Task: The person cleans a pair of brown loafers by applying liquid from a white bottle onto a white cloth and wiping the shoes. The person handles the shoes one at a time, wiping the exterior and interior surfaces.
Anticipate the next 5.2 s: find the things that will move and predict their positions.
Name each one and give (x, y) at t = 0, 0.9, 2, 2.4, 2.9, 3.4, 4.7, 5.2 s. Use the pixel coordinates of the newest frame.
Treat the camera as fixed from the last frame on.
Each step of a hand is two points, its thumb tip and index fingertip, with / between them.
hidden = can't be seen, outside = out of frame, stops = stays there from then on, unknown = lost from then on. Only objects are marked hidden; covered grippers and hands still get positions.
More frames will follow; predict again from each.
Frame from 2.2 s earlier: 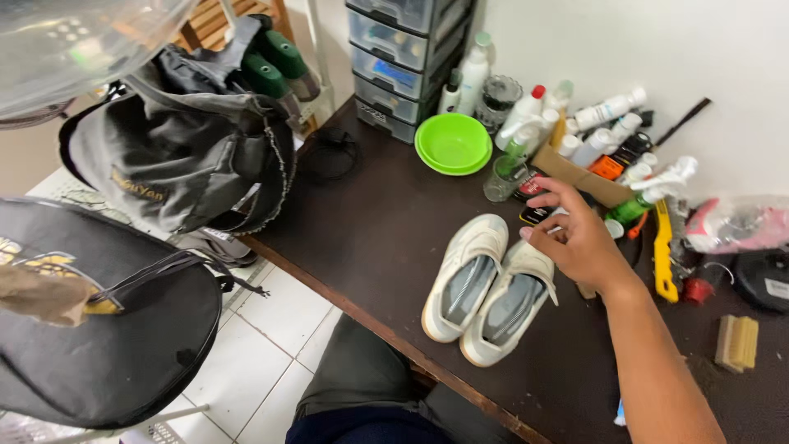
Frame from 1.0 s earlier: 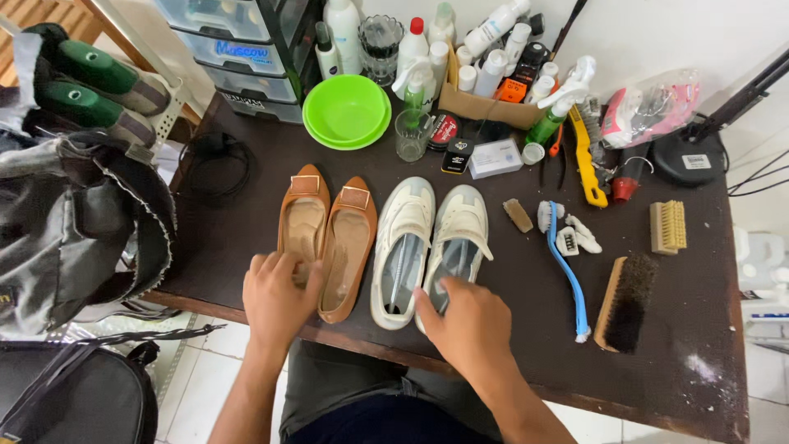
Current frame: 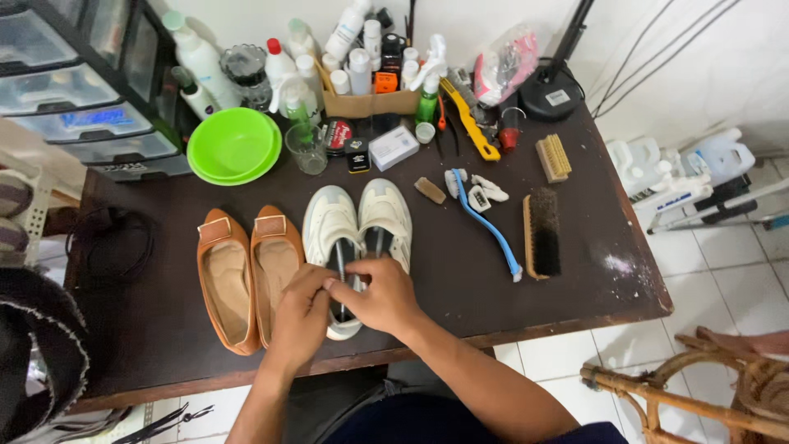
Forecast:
brown loafer with buckle: (227, 281) (227, 281) (227, 281) (227, 281) (227, 281) (345, 256) (337, 292) (333, 297)
brown loafer with buckle: (277, 265) (277, 265) (277, 265) (277, 265) (277, 265) (389, 263) (388, 275) (384, 278)
pair of white sneakers: (357, 244) (275, 236) (156, 293) (163, 287) (155, 297) (147, 305) stops
left hand: (325, 294)/(344, 287) (282, 316)/(237, 275) (265, 356)/(251, 318) (52, 367)/(84, 380) (147, 229)/(109, 207) (336, 298)/(321, 273) (337, 326)/(325, 306) (329, 317)/(314, 303)
right hand: (331, 287)/(340, 286) (236, 281)/(244, 278) (74, 361)/(91, 351) (124, 340)/(120, 324) (211, 348)/(190, 305) (404, 291)/(414, 249) (412, 293)/(415, 271) (411, 293)/(415, 265)

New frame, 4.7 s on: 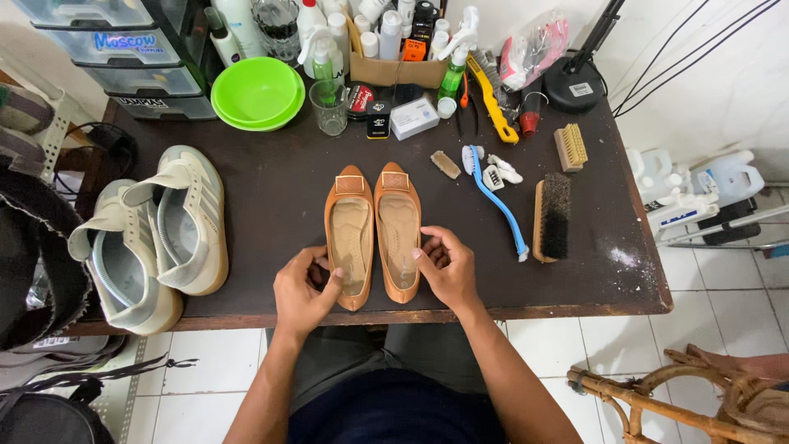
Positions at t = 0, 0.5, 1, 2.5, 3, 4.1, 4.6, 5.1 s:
brown loafer with buckle: (349, 237) (350, 238) (351, 239) (345, 238) (303, 205) (295, 207) stops
small white cloth: (504, 169) (504, 169) (504, 169) (504, 169) (504, 167) (402, 177) (398, 186) (406, 175)
left hand: (341, 278)/(331, 258) (335, 268)/(321, 253) (332, 267)/(316, 248) (344, 262)/(324, 238) (299, 212)/(290, 199) (400, 173)/(404, 156) (397, 174)/(399, 171) (409, 180)/(407, 156)
right hand: (418, 259)/(423, 238) (417, 258)/(424, 232) (420, 257)/(424, 233) (414, 250)/(424, 226) (514, 175)/(516, 165) (406, 173)/(407, 155) (403, 178)/(411, 172) (416, 171)/(419, 161)

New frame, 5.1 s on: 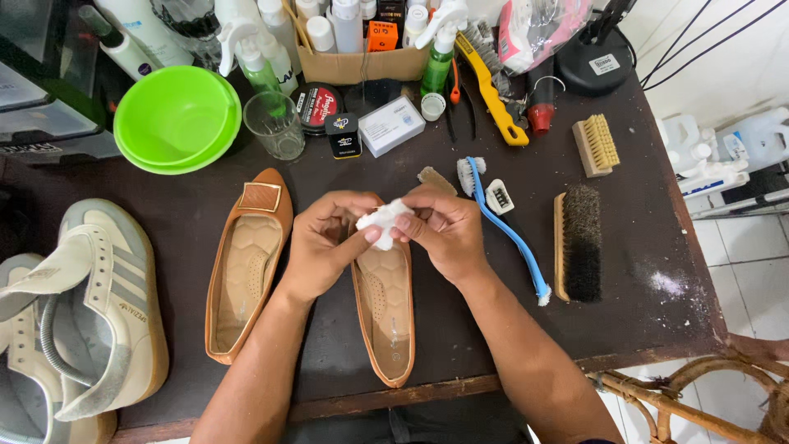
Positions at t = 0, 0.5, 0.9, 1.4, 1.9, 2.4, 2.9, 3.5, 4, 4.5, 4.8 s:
small white cloth: (385, 223) (367, 218) (347, 220) (330, 204) (346, 206) (361, 208) hidden hidden (337, 191) (362, 166) (367, 149)
small translucent white bottle: (346, 25) (346, 25) (339, 15) (344, 14) (337, 209) (321, 209) (328, 213) (323, 234) (291, 207) (298, 207) (320, 197)
white bottle cap: hidden outside outside outside (343, 192) (330, 195) (348, 200) (317, 233) (398, 174) stops
left hand: (387, 239)/(381, 205) (363, 220)/(365, 208) (350, 216)/(362, 213) (323, 206)/(324, 211) (374, 229)/(353, 198) (360, 222)/(345, 211) (357, 223)/(348, 208) (374, 254)/(355, 237) (333, 228)/(338, 183) (343, 218)/(338, 199) (338, 219)/(313, 199)
right hand: (397, 223)/(400, 208) (407, 205)/(397, 195) (311, 20)/outside outside (332, 215)/(347, 199) (338, 238)/(294, 163) (344, 217)/(327, 204) (332, 242)/(331, 280) (393, 192)/(388, 171) (372, 171)/(363, 159) (379, 165)/(366, 124)

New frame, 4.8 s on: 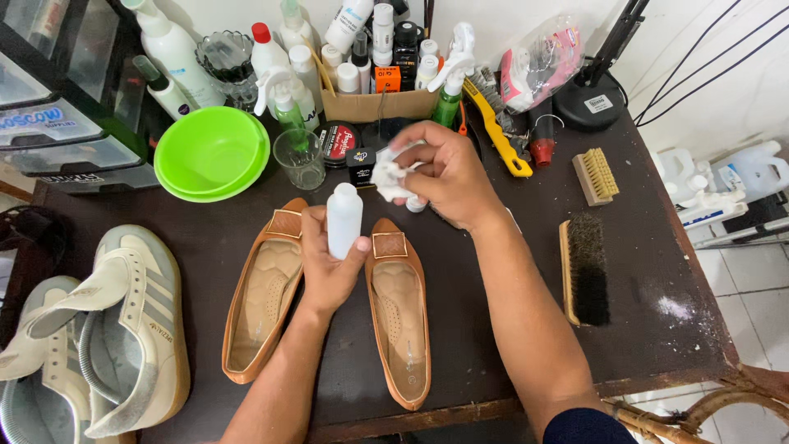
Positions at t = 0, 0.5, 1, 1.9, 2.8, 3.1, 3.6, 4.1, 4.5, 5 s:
small white cloth: (392, 176) (399, 183) (394, 188) (397, 183) (376, 214) (377, 211) (373, 214) (371, 213) (372, 203) (363, 197)
small translucent white bottle: (344, 221) (347, 222) (352, 223) (359, 217) (337, 218) (333, 221) stops
left hand: (362, 240)/(338, 222) (362, 239)/(348, 228) (368, 239)/(352, 229) (370, 228)/(348, 208) (338, 241)/(296, 203) (336, 239)/(292, 204) (340, 235)/(296, 205) (335, 238)/(290, 204) stops
right hand: (401, 191)/(390, 155) (395, 183)/(388, 167) (404, 187)/(390, 175) (403, 190)/(391, 173) (376, 217)/(365, 206) (380, 213)/(369, 200) (376, 215)/(362, 203) (376, 215)/(359, 202) (379, 205)/(360, 193) (371, 205)/(348, 188)

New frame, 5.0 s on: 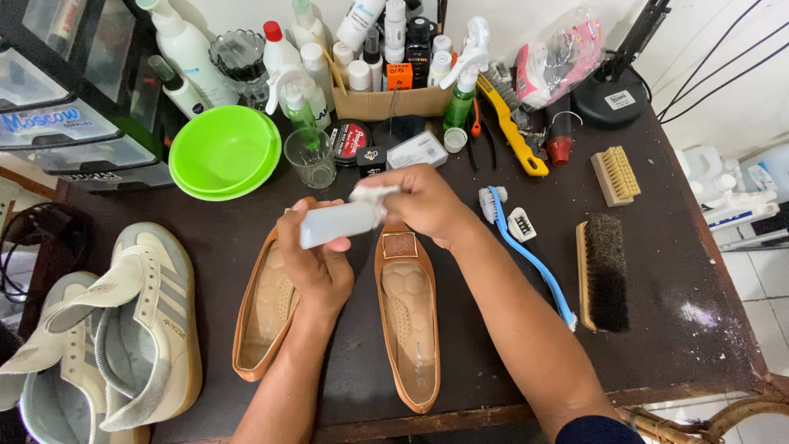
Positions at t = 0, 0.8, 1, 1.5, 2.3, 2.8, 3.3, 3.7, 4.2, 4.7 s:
small white cloth: (372, 197) (401, 197) (425, 190) (449, 228) hidden hidden hidden hidden hidden (451, 230)
small translucent white bottle: (339, 222) (331, 215) (344, 216) (350, 213) (363, 210) (368, 214) (364, 220) (357, 207) (366, 213) (524, 158)
white bottle cap: (428, 203) (428, 203) (428, 203) (428, 203) (392, 196) (396, 195) (395, 211) (381, 191) (396, 191) (545, 135)
left hand: (341, 242)/(295, 207) (332, 235)/(287, 216) (325, 228)/(310, 215) (319, 217)/(330, 208) (333, 218)/(344, 211) (338, 221)/(351, 212) (340, 226)/(347, 215) (326, 218)/(336, 208) (349, 228)/(346, 215) (408, 253)/(380, 210)
right hand: (380, 206)/(358, 189) (408, 202)/(389, 186) (425, 196)/(412, 180) (435, 221)/(430, 214) (395, 207)/(378, 212) (379, 212)/(394, 193) (380, 192)/(419, 221) (391, 179)/(423, 219) (388, 210)/(388, 191) (528, 148)/(548, 136)

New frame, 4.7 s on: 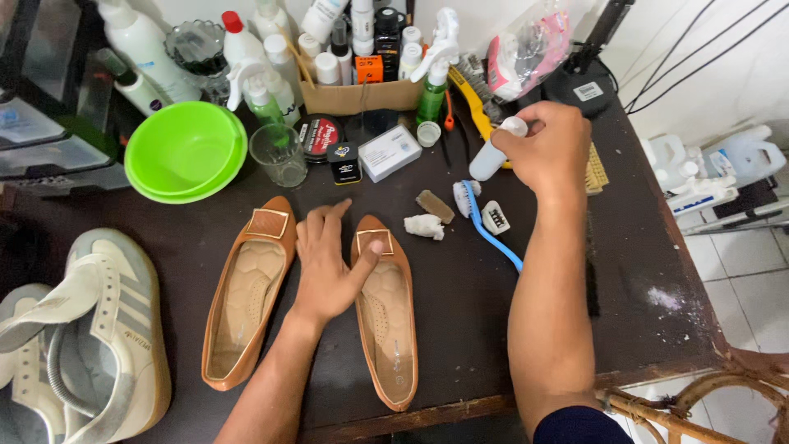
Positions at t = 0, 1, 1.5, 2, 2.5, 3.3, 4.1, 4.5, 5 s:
brown loafer with buckle: (386, 312) (377, 307) (342, 407) outside outside outside outside outside outside
small white cloth: (424, 226) (421, 228) (410, 240) (383, 415) outside outside (366, 443) (380, 439) (375, 438)
left hand: (381, 251)/(352, 207) (365, 268)/(349, 203) (330, 359)/(328, 257) (334, 390)/(359, 354) (341, 424)/(366, 382) (338, 419)/(364, 383) (329, 409)/(373, 372) (332, 404)/(365, 373) (331, 412)/(369, 375)
right hand: (498, 140)/(517, 128) (408, 228)/(415, 219) (406, 249)/(411, 239) (376, 409)/(376, 390) outside/(362, 434) (362, 436)/(364, 432) (368, 439)/(369, 431) (383, 427)/(391, 419) (376, 442)/(385, 398)

